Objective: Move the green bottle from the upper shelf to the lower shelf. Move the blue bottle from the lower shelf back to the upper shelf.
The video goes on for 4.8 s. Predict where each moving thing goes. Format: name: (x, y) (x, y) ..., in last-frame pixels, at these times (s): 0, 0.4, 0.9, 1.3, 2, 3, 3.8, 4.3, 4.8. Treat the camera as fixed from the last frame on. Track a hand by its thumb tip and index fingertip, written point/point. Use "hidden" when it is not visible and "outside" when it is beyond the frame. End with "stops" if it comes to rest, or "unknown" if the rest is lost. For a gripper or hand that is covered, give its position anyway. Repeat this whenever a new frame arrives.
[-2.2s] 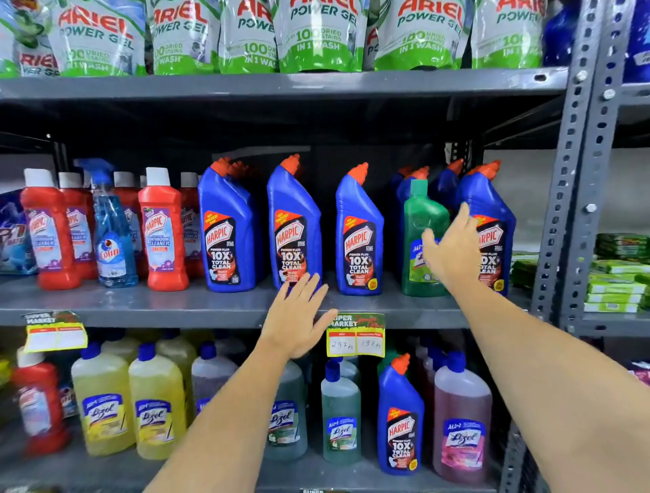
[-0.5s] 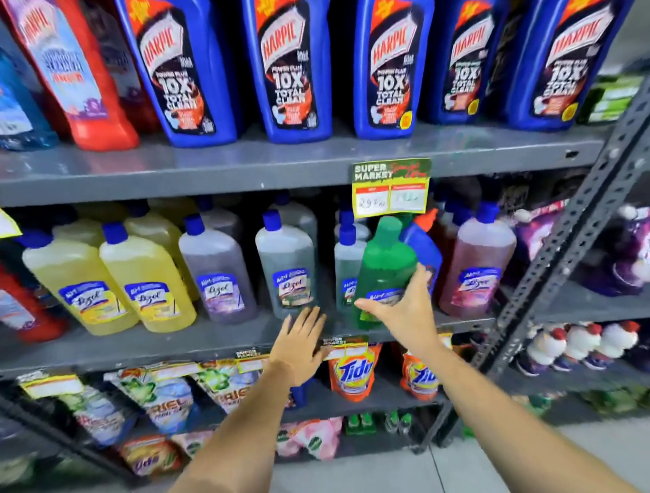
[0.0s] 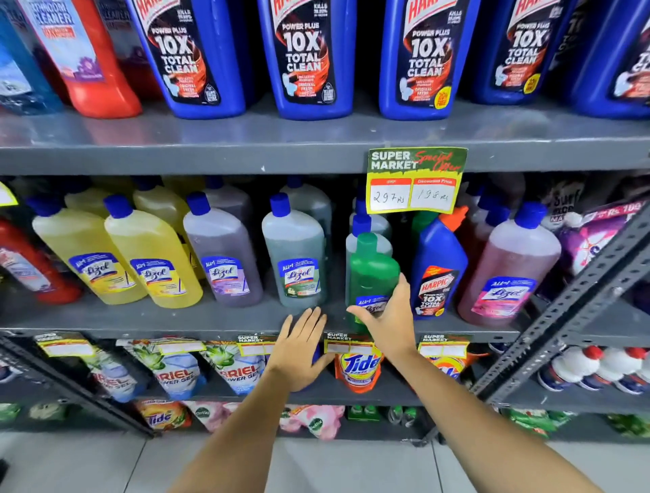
blue Harpic toilet cleaner bottle: (437, 266) (437, 266) (442, 266) (449, 270) outside outside outside outside outside
left hand: (331, 351)/(323, 313) (331, 351)/(322, 313) (329, 348)/(321, 314) (321, 332)/(325, 309) (359, 152)/(361, 132) (365, 147)/(362, 131) (364, 149)/(362, 131) (365, 151)/(361, 133) (345, 188)/(343, 144)
right hand: (346, 308)/(385, 272) (355, 320)/(379, 290) (415, 274)/(469, 258) (411, 283)/(464, 264) (604, 21)/outside (479, 85)/(597, 17) (480, 91)/(592, 14) (478, 92)/(593, 15) (519, 161)/(542, 130)

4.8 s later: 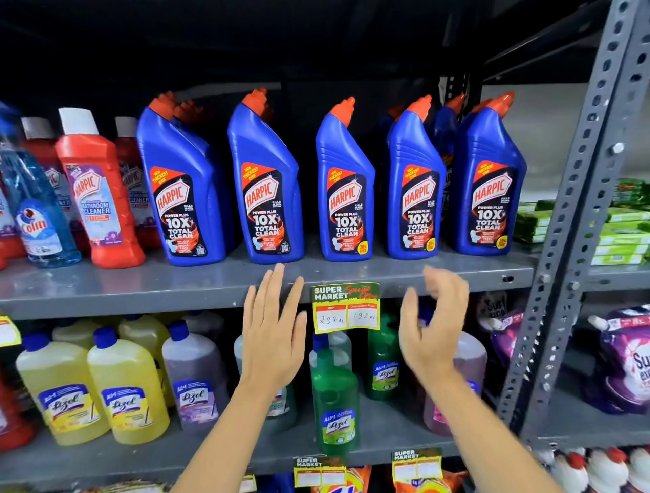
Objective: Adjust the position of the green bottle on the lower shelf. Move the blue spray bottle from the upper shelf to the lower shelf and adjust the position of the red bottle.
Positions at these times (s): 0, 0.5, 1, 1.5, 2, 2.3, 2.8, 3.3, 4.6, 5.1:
green Lizol bottle: (335, 405) (334, 390) (342, 388) (392, 375) (393, 372) (393, 371) (392, 370) (387, 370) hidden hidden
blue Colin spray bottle: (32, 193) (32, 193) (32, 193) (32, 193) (32, 193) (32, 193) (32, 193) (32, 193) (8, 186) (49, 176)
left hand: (300, 309)/(297, 277) (308, 446)/(299, 422) (307, 463)/(294, 449) (308, 465)/(298, 428) (309, 463)/(299, 431) (307, 465)/(297, 442) (308, 464)/(298, 428) (252, 419)/(251, 401) outside outside
right hand: (415, 286)/(425, 266) (313, 404)/(352, 358) (321, 410)/(356, 369) (370, 392)/(409, 357) (368, 410)/(403, 384) (369, 408)/(404, 382) (371, 409)/(405, 379) (299, 386)/(296, 356) (5, 199)/(23, 161) (28, 187)/(64, 161)

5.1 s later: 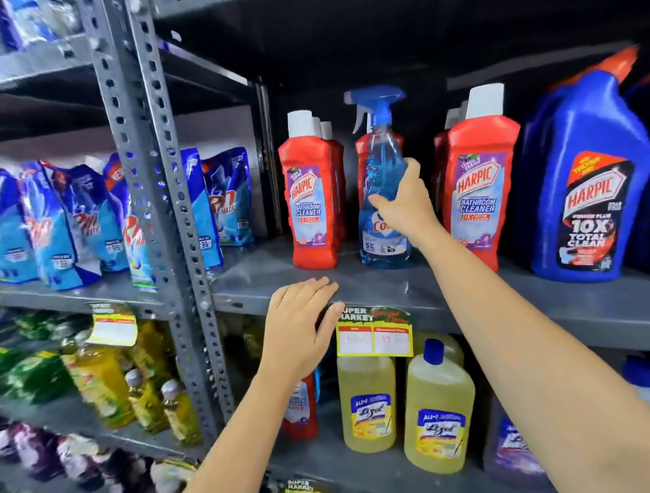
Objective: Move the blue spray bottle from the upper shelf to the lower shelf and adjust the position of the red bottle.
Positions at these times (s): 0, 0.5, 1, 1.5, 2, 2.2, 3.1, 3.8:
blue Colin spray bottle: (382, 185) (384, 186) (310, 318) (324, 416) (340, 415) (329, 419) stops
red Harpic bathroom cleaner bottle: (299, 405) (299, 405) (299, 405) (299, 405) (299, 405) (299, 405) (281, 395) (344, 172)
left hand: (336, 302)/(334, 288) (323, 311)/(323, 295) (284, 416)/(295, 386) outside/(288, 477) outside/(287, 467) outside/(287, 468) outside/(284, 468) (262, 322)/(263, 287)
right hand: (370, 196)/(398, 168) (365, 207)/(394, 185) (300, 375)/(326, 314) (324, 444)/(338, 414) (337, 447)/(363, 412) (335, 439)/(372, 421) (270, 407)/(291, 385) (317, 183)/(347, 154)

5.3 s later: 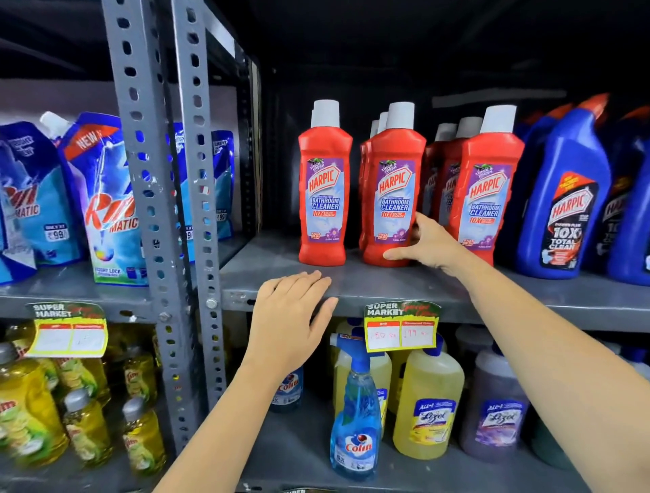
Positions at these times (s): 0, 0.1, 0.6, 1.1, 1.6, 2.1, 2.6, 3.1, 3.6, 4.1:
blue Colin spray bottle: (356, 409) (356, 409) (356, 409) (356, 409) (358, 409) (334, 405) (317, 400) (288, 385) (282, 384) (281, 386)
left hand: (330, 297)/(324, 282) (328, 296)/(323, 280) (331, 299)/(324, 283) (314, 361)/(311, 319) outside/(300, 478) outside/(297, 485) outside/(299, 463) outside/(297, 476) outside/(295, 479) outside/(295, 461)
right hand: (383, 260)/(392, 221) (384, 257)/(389, 219) (385, 260)/(390, 222) (493, 292)/(492, 294) (359, 456)/(372, 420) (340, 446)/(350, 418) (315, 415)/(331, 408) (289, 400)/(299, 384) (282, 401)/(291, 378) (280, 400)/(292, 380)

